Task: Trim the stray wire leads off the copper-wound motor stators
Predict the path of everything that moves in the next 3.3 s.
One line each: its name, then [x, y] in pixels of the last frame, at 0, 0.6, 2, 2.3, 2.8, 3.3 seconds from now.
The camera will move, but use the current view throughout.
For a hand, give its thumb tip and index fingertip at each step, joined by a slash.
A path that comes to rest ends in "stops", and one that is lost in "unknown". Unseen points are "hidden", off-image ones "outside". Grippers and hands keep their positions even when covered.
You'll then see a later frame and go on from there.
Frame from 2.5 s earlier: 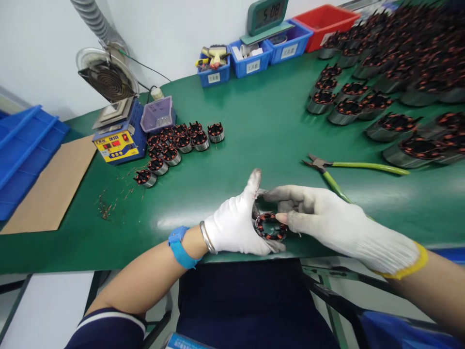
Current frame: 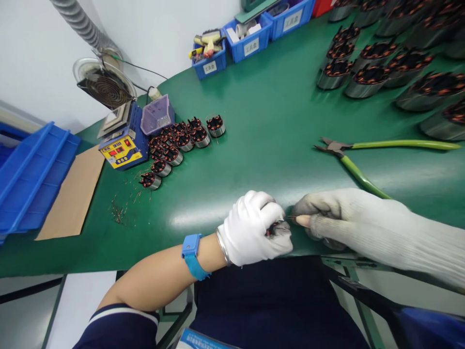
copper-wound motor stator: [275, 228] [275, 225] [267, 221] [278, 211] [281, 232] [277, 233]
left hand: [279, 222]/[278, 223] [276, 224]/[274, 221] [259, 197]/[250, 185] [279, 238]/[269, 202] [268, 212]/[285, 232] [290, 262]/[281, 225]
right hand: [293, 216]/[309, 229] [273, 228]/[298, 230] [282, 223]/[303, 238] [285, 223]/[305, 234] [294, 227]/[329, 244] [287, 238]/[321, 251]

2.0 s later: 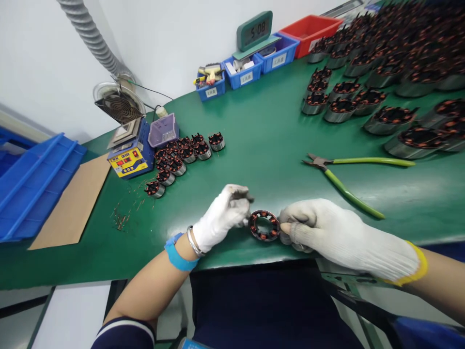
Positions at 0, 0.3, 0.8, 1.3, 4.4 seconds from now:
copper-wound motor stator: [264, 226] [273, 214] [276, 233] [273, 234] [236, 207]
left hand: [256, 202]/[248, 194] [273, 237]/[264, 207] [263, 214]/[280, 236] [284, 259]/[275, 227] [244, 223]/[228, 192]
right hand: [276, 227]/[295, 240] [277, 222]/[295, 235] [285, 227]/[315, 243] [280, 236]/[310, 250] unknown

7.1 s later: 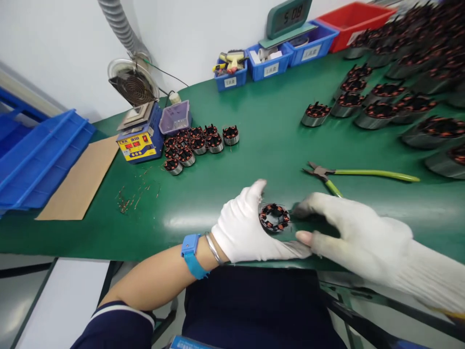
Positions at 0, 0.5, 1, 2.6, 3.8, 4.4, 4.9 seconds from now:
left hand: [303, 242]/[263, 179] [292, 235]/[272, 183] [267, 237]/[275, 187] [286, 242]/[273, 183] [274, 221]/[265, 226] [269, 220]/[275, 215] [257, 224]/[257, 237]
right hand: [292, 216]/[297, 210] [290, 217]/[304, 231] [284, 220]/[304, 237] [285, 236]/[281, 205] [290, 221]/[287, 226] [287, 221]/[283, 224] [289, 222]/[292, 231]

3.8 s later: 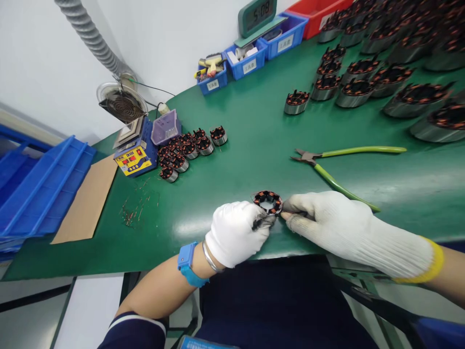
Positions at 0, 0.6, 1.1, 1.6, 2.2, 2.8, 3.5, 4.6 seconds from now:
copper-wound motor stator: [267, 204] [267, 204] [264, 207] [267, 214] [271, 224] [274, 224] [268, 222] [276, 238]
left hand: [266, 212]/[260, 219] [262, 212]/[268, 207] [252, 218]/[253, 231] [283, 220]/[278, 199] [281, 224]/[276, 217] [278, 222]/[276, 221] [262, 210]/[254, 172] [283, 278]/[259, 249]
right hand: [284, 210]/[283, 215] [281, 211]/[280, 214] [283, 211]/[289, 219] [287, 208]/[292, 221] [283, 213]/[314, 226] [289, 203]/[292, 190] [274, 219]/[301, 235] [278, 229]/[316, 245]

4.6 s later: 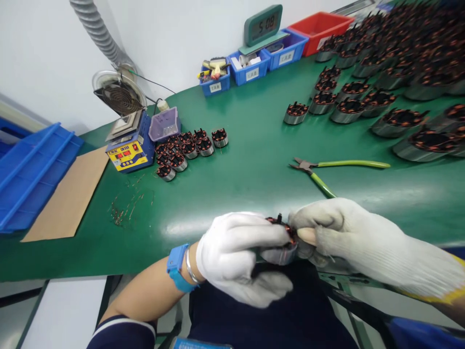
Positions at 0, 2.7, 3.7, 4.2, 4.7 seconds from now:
green-handled cutting pliers: [317, 171] [287, 226] [291, 214] hidden hidden
copper-wound motor stator: [279, 242] [247, 200] [227, 204] [290, 124] [290, 124]
left hand: [285, 281]/[262, 253] [245, 199]/[248, 200] [239, 215]/[225, 192] [197, 169]/[178, 154] [172, 170]/[168, 173]
right hand: [284, 233]/[317, 249] [278, 241]/[262, 219] [283, 228]/[273, 214] unknown

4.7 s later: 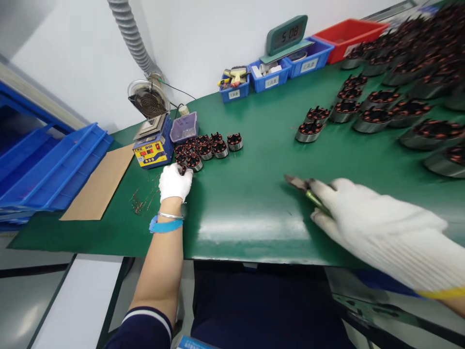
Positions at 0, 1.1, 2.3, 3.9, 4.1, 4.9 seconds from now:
copper-wound motor stator: [180, 169] [248, 203] [265, 212] [267, 216] [264, 213] [267, 216]
left hand: [189, 168]/[185, 171] [260, 205]/[251, 198] [288, 228]/[266, 182] [278, 235]/[268, 174] [279, 234]/[270, 184] [284, 229]/[282, 200]

